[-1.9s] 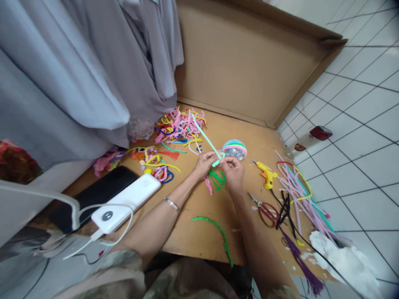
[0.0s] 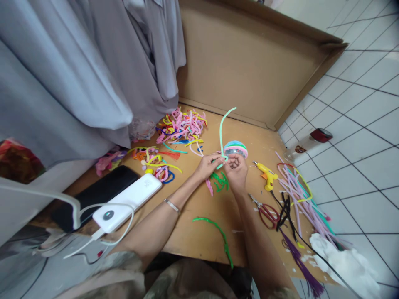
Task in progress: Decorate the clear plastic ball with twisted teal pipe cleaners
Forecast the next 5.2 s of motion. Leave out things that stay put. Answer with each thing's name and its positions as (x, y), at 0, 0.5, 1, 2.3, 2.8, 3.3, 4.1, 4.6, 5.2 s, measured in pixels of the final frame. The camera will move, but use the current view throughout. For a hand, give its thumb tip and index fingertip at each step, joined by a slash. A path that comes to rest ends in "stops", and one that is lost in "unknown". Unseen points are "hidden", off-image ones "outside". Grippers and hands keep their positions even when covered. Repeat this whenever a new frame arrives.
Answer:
mint green pipe cleaner: (223, 154) (226, 161) (227, 166) (223, 155) (222, 156) (221, 159) stops
left hand: (227, 160)/(226, 163) (227, 165)/(224, 171) (228, 170)/(223, 166) (224, 160)/(219, 158) (224, 160)/(220, 161) (223, 160)/(220, 162) (219, 161)/(218, 163) (220, 160)/(221, 160) (222, 162)/(221, 158)
right hand: (224, 161)/(229, 157) (233, 161)/(223, 152) (231, 161)/(222, 159) (222, 160)/(221, 161) (223, 161)/(223, 162) stops

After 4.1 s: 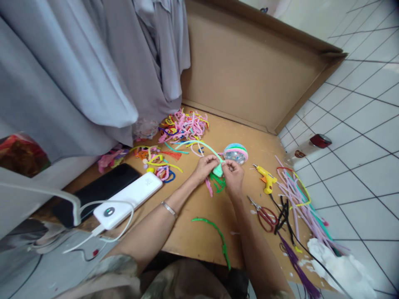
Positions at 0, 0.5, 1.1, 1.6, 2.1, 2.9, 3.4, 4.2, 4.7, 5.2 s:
left hand: (220, 163)/(218, 165) (221, 161)/(222, 162) (223, 163)/(222, 160) (225, 163)/(224, 161) (226, 162)/(223, 164) (224, 160)/(219, 166) (224, 161)/(221, 162) (222, 158)/(220, 157) (223, 159)/(221, 157) (223, 160)/(220, 160)

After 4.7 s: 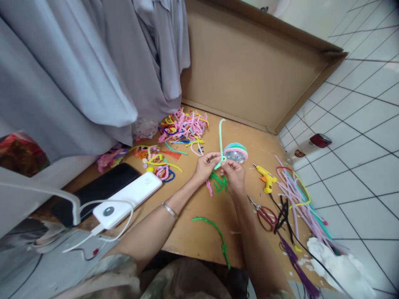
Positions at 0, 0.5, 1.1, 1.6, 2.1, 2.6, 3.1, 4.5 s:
mint green pipe cleaner: (222, 158) (220, 157) (223, 160) (221, 156) (216, 151) (213, 149) (214, 150) (219, 154)
left hand: (223, 159)/(221, 157) (223, 159)/(220, 160) (226, 164)/(224, 165) (221, 156)/(220, 155) (216, 149)/(209, 146) (215, 147)/(210, 144) (216, 147)/(215, 145) (220, 149)/(219, 153)
right hand: (221, 162)/(222, 164) (220, 162)/(221, 164) (225, 152)/(216, 148) (224, 147)/(219, 148) (219, 151)/(213, 151) (216, 151)/(212, 153) (216, 151)/(214, 155) (225, 152)/(225, 164)

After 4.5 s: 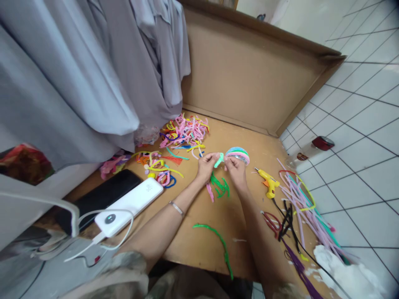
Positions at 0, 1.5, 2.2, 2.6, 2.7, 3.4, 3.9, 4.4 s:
mint green pipe cleaner: (219, 159) (219, 160) (220, 161) (217, 159) (215, 158) (210, 157) (218, 160) (222, 165)
left hand: (221, 154)/(220, 157) (219, 155)/(221, 157) (220, 156)/(222, 159) (219, 156)/(216, 163) (216, 154)/(215, 162) (211, 151)/(209, 158) (220, 160)/(219, 162) (224, 169)/(224, 172)
right hand: (225, 157)/(226, 169) (221, 163)/(219, 165) (221, 163)/(219, 167) (220, 162)/(218, 167) (219, 163)/(217, 167) (214, 170)/(212, 175) (227, 162)/(224, 168) (231, 160)/(228, 164)

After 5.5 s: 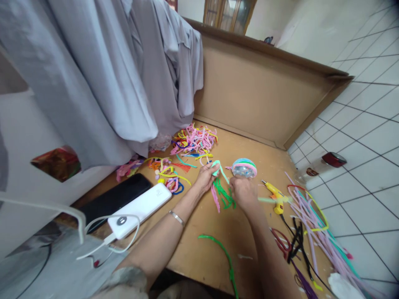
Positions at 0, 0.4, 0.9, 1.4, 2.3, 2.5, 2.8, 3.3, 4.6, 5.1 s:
mint green pipe cleaner: (219, 168) (227, 171) (231, 174) (231, 172) (226, 173) (226, 173) (226, 173) (228, 174) (230, 170) (225, 166)
left hand: (222, 165)/(218, 166) (232, 172)/(230, 175) (234, 174)/(234, 169) (232, 173)/(232, 169) (229, 168)/(225, 173) (228, 167)/(224, 171) (229, 167)/(224, 172) (229, 168)/(226, 172) (234, 172)/(232, 175) (226, 165)/(223, 173)
right hand: (232, 184)/(229, 188) (231, 174)/(230, 174) (235, 175)/(233, 177) (235, 175)/(232, 177) (231, 175)/(228, 178) (229, 175)/(225, 176) (229, 175)/(224, 175) unknown

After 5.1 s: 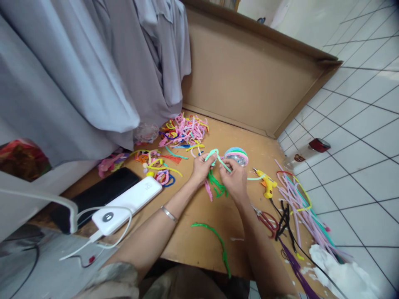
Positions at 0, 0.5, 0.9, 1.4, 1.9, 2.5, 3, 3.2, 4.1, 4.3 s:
mint green pipe cleaner: (216, 155) (219, 159) (224, 163) (222, 159) (217, 154) (220, 157) (220, 160) (221, 161) stops
left hand: (218, 154)/(214, 162) (224, 162)/(217, 167) (228, 168)/(222, 170) (226, 163)/(223, 165) (222, 158)/(220, 161) (220, 155)/(217, 165) (224, 157)/(220, 165) (225, 159)/(221, 163) (227, 163)/(221, 165) (226, 160)/(219, 162)
right hand: (221, 165)/(219, 162) (227, 160)/(225, 163) (229, 156)/(225, 158) (227, 157)/(223, 158) (221, 156)/(219, 157) (221, 156)/(219, 160) (222, 159)/(219, 159) stops

